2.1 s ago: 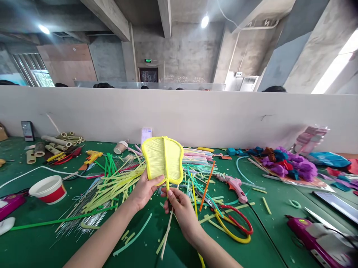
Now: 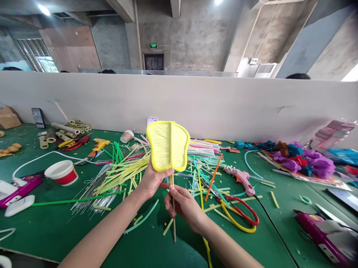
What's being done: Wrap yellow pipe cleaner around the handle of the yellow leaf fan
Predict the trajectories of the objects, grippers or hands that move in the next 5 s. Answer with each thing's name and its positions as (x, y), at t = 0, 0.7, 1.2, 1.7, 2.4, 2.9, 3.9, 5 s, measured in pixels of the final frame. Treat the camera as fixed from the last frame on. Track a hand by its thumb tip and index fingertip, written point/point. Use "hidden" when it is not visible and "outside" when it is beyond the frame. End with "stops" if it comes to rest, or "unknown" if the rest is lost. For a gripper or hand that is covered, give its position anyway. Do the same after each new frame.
yellow leaf fan: (169, 147) (164, 142) (161, 138) (154, 137) (154, 134) (155, 136) (146, 133) (179, 161)
thin wooden stick: (174, 208) (163, 201) (162, 195) (159, 192) (159, 189) (160, 188) (190, 186) hidden
left hand: (174, 171)/(166, 152) (166, 162)/(160, 146) (165, 162)/(159, 146) (160, 158)/(154, 145) (160, 159)/(155, 145) (161, 159)/(155, 145) (150, 150)/(146, 143) (142, 143)/(150, 151)
right hand: (169, 184)/(159, 186) (161, 196)/(153, 202) (159, 197)/(154, 201) (158, 205)/(151, 210) (156, 204)/(151, 204) (158, 198)/(154, 207) (188, 195)/(185, 196) (196, 148)/(189, 149)

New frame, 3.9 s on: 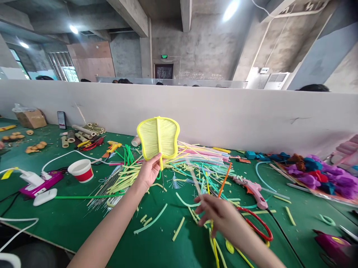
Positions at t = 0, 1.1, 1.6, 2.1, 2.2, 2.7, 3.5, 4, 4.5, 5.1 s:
yellow leaf fan: (158, 138) (190, 167) (191, 174) (196, 191) (195, 199) (187, 198) (192, 202) (200, 201) (213, 202) (199, 190)
long yellow pipe cleaner: hidden hidden hidden hidden hidden (175, 148) (174, 172) (205, 169) (335, 147) (289, 146)
left hand: (162, 154)/(158, 147) (156, 148)/(162, 156) unknown
right hand: (198, 201)/(194, 203) (207, 155)/(200, 156) (206, 166)/(202, 167) (206, 173)/(203, 174) (204, 178)/(202, 179) (204, 188)/(198, 180) (204, 157)/(198, 141) (245, 141)/(239, 139) (236, 138)/(225, 142) (217, 150)/(210, 155)

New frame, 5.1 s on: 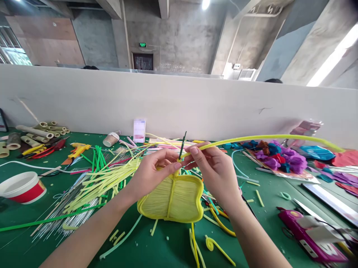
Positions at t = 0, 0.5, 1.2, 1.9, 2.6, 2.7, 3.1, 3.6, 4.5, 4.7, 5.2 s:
long yellow pipe cleaner: (266, 137) (259, 145) (254, 144) (256, 162) (253, 148) (255, 146) (254, 141) (252, 137) (249, 170) (247, 157) (249, 183)
right hand: (190, 146)/(184, 152) (187, 150)/(184, 155) (183, 152)/(180, 154) (181, 155)/(180, 158) (181, 154)/(182, 163) (180, 153)/(181, 161) (182, 152)/(182, 158) (183, 152)/(183, 157) (181, 153)/(184, 157) (181, 154)/(185, 159) (182, 157)/(183, 161)

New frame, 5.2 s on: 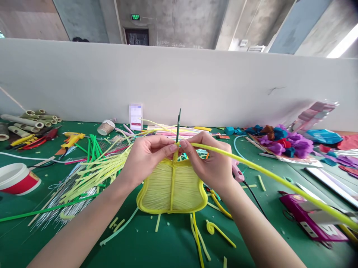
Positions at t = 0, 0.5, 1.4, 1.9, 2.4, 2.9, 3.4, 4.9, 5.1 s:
yellow leaf fan: (172, 187) (176, 189) (175, 190) (173, 214) (164, 222) (169, 221) (148, 227) (160, 205) (164, 197)
long yellow pipe cleaner: (268, 173) (275, 145) (278, 100) (238, 120) (284, 136) (280, 131) (283, 147) (281, 173) (260, 158)
left hand: (182, 147)/(182, 146) (186, 149)/(187, 150) (187, 150)/(186, 152) (186, 155)/(189, 154) (185, 157)/(188, 159) (183, 159)/(182, 162) (181, 160)/(180, 161) (182, 171)/(189, 172) (182, 176)/(187, 180)
right hand: (183, 143)/(185, 148) (184, 145)/(187, 147) (184, 143)/(183, 145) (183, 151)/(184, 151) (182, 154)/(183, 156) (181, 160)/(186, 163) (180, 163)/(188, 165) (174, 165)/(177, 164) (171, 168)/(173, 165)

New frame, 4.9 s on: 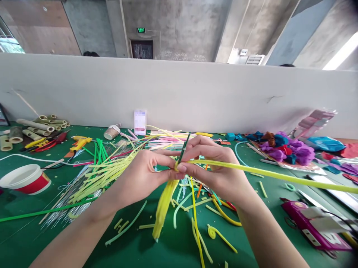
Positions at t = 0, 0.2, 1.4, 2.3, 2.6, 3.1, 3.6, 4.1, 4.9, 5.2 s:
yellow leaf fan: (165, 203) (168, 196) (171, 198) (179, 185) (169, 194) (176, 188) (177, 182) (168, 195) (173, 196) (159, 191)
long yellow pipe cleaner: (266, 173) (250, 161) (261, 161) (240, 147) (235, 146) (251, 144) (236, 144) (243, 146) (246, 146) (259, 148)
left hand: (184, 172)/(191, 173) (184, 178)/(189, 181) (189, 164)/(181, 167) (180, 158)/(178, 163) (181, 162)/(180, 163) (185, 161)/(177, 159) (186, 160)/(187, 160) (183, 157)/(184, 161) (186, 158)/(181, 162) (185, 156)/(185, 156)
right hand: (178, 167)/(180, 166) (174, 170)/(177, 167) (181, 159)/(182, 159) (178, 155)/(178, 156) (181, 155)/(181, 156) (180, 155)/(180, 155) (180, 154)/(181, 154) (182, 151)/(182, 152) (180, 153)/(180, 155) (180, 150)/(181, 150)

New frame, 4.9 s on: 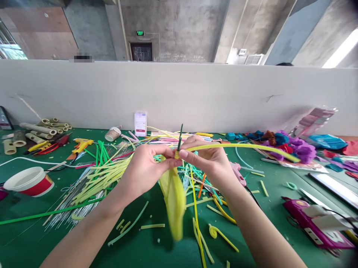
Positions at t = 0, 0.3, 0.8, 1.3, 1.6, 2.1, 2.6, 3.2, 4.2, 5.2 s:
yellow leaf fan: (173, 196) (160, 191) (160, 193) (174, 202) (174, 202) (182, 198) (180, 194) (176, 183) (165, 189) (173, 193)
long yellow pipe cleaner: (242, 145) (255, 147) (255, 149) (266, 156) (266, 152) (262, 148) (264, 153) (269, 148) (260, 152) (269, 158)
left hand: (185, 158)/(181, 162) (184, 156)/(184, 156) (181, 159)/(176, 161) (183, 167)/(185, 166) (187, 162)/(178, 167) (189, 166)/(188, 158) (184, 159)/(190, 161) (185, 156)/(185, 161) (186, 164)/(191, 162) (181, 168)/(183, 176)
right hand: (179, 153)/(179, 155) (179, 151)/(180, 150) (179, 155)/(179, 155) (177, 158)/(179, 154) (177, 157)/(180, 157) (179, 154)/(181, 153) (178, 153)/(179, 151) (178, 153)/(179, 152) (176, 155)/(176, 156) (177, 162)/(179, 161)

